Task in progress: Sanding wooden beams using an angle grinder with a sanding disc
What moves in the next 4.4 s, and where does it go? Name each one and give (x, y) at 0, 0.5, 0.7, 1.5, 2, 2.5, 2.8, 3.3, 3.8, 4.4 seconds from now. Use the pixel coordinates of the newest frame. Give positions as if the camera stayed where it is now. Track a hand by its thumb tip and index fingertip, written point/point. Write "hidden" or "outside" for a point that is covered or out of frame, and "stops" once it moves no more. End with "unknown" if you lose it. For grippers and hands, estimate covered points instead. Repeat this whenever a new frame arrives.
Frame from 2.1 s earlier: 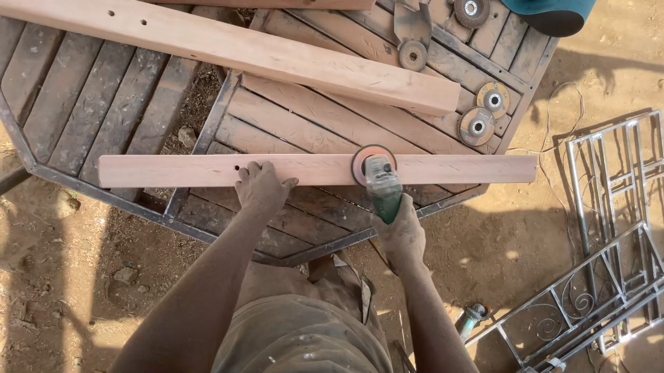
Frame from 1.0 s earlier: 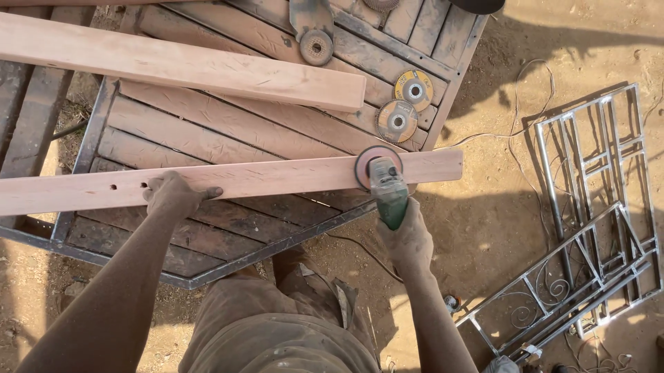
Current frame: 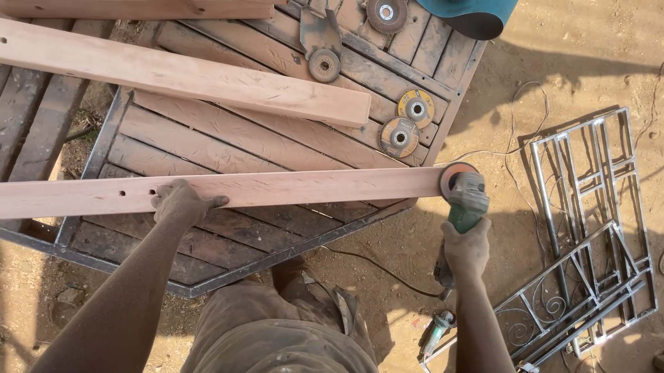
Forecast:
long pale wooden beam with drilled holes: (223, 191) (223, 192) (224, 192) (228, 189) (226, 190) (232, 194) (238, 200) (185, 202) (157, 204) (147, 210)
green angle grinder with sanding disc: (466, 205) (410, 212) (361, 206) (417, 196) (472, 204) (322, 209) (447, 213) (174, 232) (210, 233) outside
left hand: (231, 198)/(181, 190) (229, 200)/(180, 192) (229, 201)/(180, 191) (226, 200)/(178, 189) (226, 200)/(178, 189) (202, 208)/(179, 204) (125, 241)/(105, 220) outside outside outside
right hand: (446, 225)/(473, 223) (394, 237)/(422, 227) (359, 237)/(380, 212) (408, 220)/(431, 207) (454, 222)/(479, 221) (322, 241)/(342, 215) (425, 230)/(453, 236) (168, 268)/(196, 239) (189, 263)/(226, 251) (4, 279)/(17, 234)

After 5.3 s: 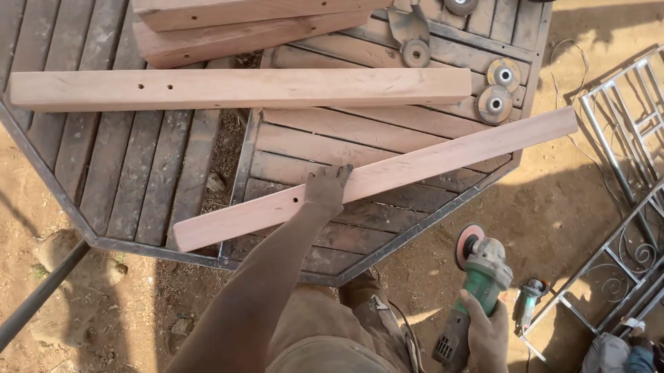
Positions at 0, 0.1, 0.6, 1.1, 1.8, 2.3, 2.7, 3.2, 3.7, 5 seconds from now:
long pale wooden beam with drilled holes: (379, 177) (395, 179) (377, 199) (359, 205) (386, 193) (399, 183) (379, 195) (369, 199) (380, 190) (431, 171)
green angle grinder with sanding disc: (480, 285) (486, 292) (461, 245) (302, 244) (429, 203) (286, 237) (401, 208) (257, 238) (293, 251) (479, 205)
left hand: (340, 204)/(349, 165) (343, 216)/(351, 164) (265, 220)/(258, 212) (152, 258)/(159, 256) (202, 231)/(217, 239) (179, 238)/(224, 231) (183, 237)/(229, 227) (179, 239)/(226, 230) (173, 239)/(221, 231) (234, 215)/(204, 226)
right hand: (465, 290)/(470, 297) (470, 300)/(476, 305) (443, 264)/(469, 259) (305, 277)/(323, 247) (410, 226)/(437, 224) (290, 267)/(307, 238) (383, 234)/(414, 226) (263, 270)/(280, 237) (294, 284)/(313, 251) (466, 226)/(492, 217)

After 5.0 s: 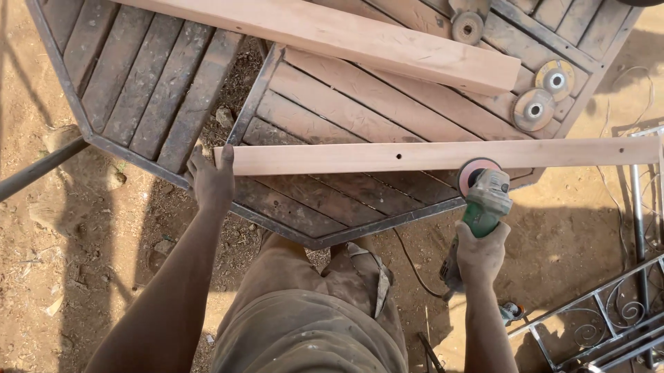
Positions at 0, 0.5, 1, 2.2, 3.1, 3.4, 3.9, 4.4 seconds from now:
long pale wooden beam with drilled holes: (444, 155) (428, 157) (433, 156) (359, 155) stops
green angle grinder with sanding disc: (483, 208) (477, 195) (534, 187) (323, 174) (545, 158) (505, 167) (647, 169) (588, 152)
left hand: (233, 148)/(202, 152) (349, 176)/(347, 139) (344, 174)/(350, 144) (229, 176)/(198, 152) (385, 157)/(352, 145) stops
right hand: (463, 224)/(493, 224) (468, 226)/(493, 207) (510, 212)/(543, 207) (324, 205)/(345, 171) (526, 185)/(552, 172) (503, 198)/(526, 171) (620, 187)/(654, 186) (572, 180)/(599, 166)

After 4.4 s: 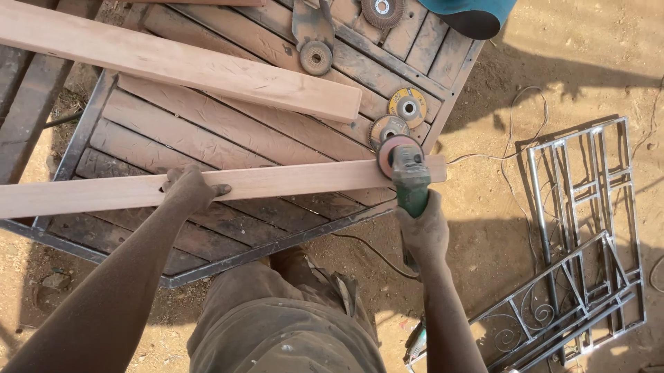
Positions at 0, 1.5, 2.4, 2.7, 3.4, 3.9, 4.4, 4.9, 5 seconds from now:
long pale wooden beam with drilled holes: (205, 186) (199, 187) (201, 187) (198, 188) (195, 192) (191, 193) (184, 192) (192, 192) (181, 195)
green angle grinder with sanding disc: (411, 182) (391, 199) (405, 211) (464, 218) (321, 216) (299, 221) (349, 196) (440, 199) (402, 198)
left hand: (225, 187)/(196, 175) (228, 189)/(196, 179) (229, 188)/(194, 177) (229, 188)/(194, 177) (166, 193)/(137, 200) (164, 196)/(134, 196) (159, 193)/(134, 197) (159, 194)/(136, 198) (153, 197)/(142, 200)
right hand: (396, 210)/(423, 195) (376, 228)/(405, 210) (389, 237)/(417, 222) (443, 239)/(472, 234) (317, 247)/(342, 221) (296, 255)/(321, 226) (338, 228)/(367, 207) (416, 217)/(452, 216) (378, 220)/(416, 215)

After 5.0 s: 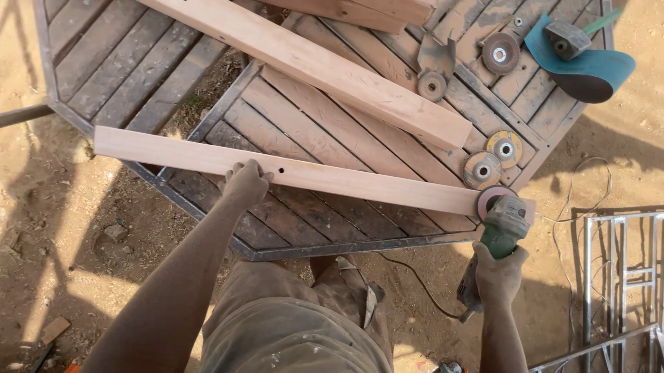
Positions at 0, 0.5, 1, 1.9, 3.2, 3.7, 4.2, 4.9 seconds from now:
long pale wooden beam with drilled holes: (320, 177) (280, 176) (280, 176) (359, 164) (353, 190) (337, 187) stops
green angle grinder with sanding disc: (503, 229) (193, 169) (165, 168) (444, 357) (444, 274) (338, 228) (114, 167) (296, 221)
left hand: (274, 174)/(260, 175) (90, 240)/(87, 248) (89, 243)/(84, 253) (288, 161)/(293, 131) (317, 200)/(328, 166) (165, 197)/(145, 172) (24, 207)/(7, 195) (108, 177)/(100, 171)
right hand: (475, 243)/(512, 248) (190, 202)/(217, 171) (166, 203)/(193, 169) (437, 356)/(436, 361) (426, 287)/(426, 283) (310, 254)/(345, 247) (112, 205)/(141, 177) (262, 239)/(296, 243)

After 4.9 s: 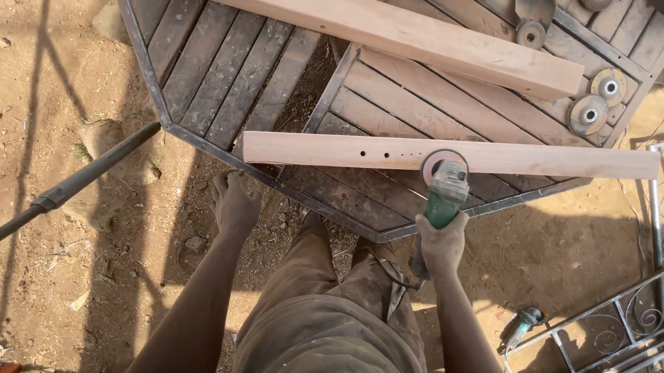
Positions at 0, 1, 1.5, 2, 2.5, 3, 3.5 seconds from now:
long pale wooden beam with drilled holes: (456, 156) (456, 156) (456, 156) (451, 154) (462, 159) (457, 160) (471, 158)
green angle grinder with sanding disc: (446, 196) (363, 162) (382, 164) (620, 177) (652, 192) (637, 205) (568, 195)
left hand: (257, 187)/(246, 183) (232, 237)/(221, 233) (289, 218)/(275, 201) (436, 182)/(421, 157) (430, 190)/(416, 153) (427, 189)/(409, 152) (436, 172)/(420, 159)
right hand: (416, 218)/(448, 217) (349, 193)/(378, 177) (378, 196)/(401, 169) (596, 194)/(625, 196) (628, 211)/(656, 209) (617, 228)/(645, 222) (556, 224)/(582, 209)

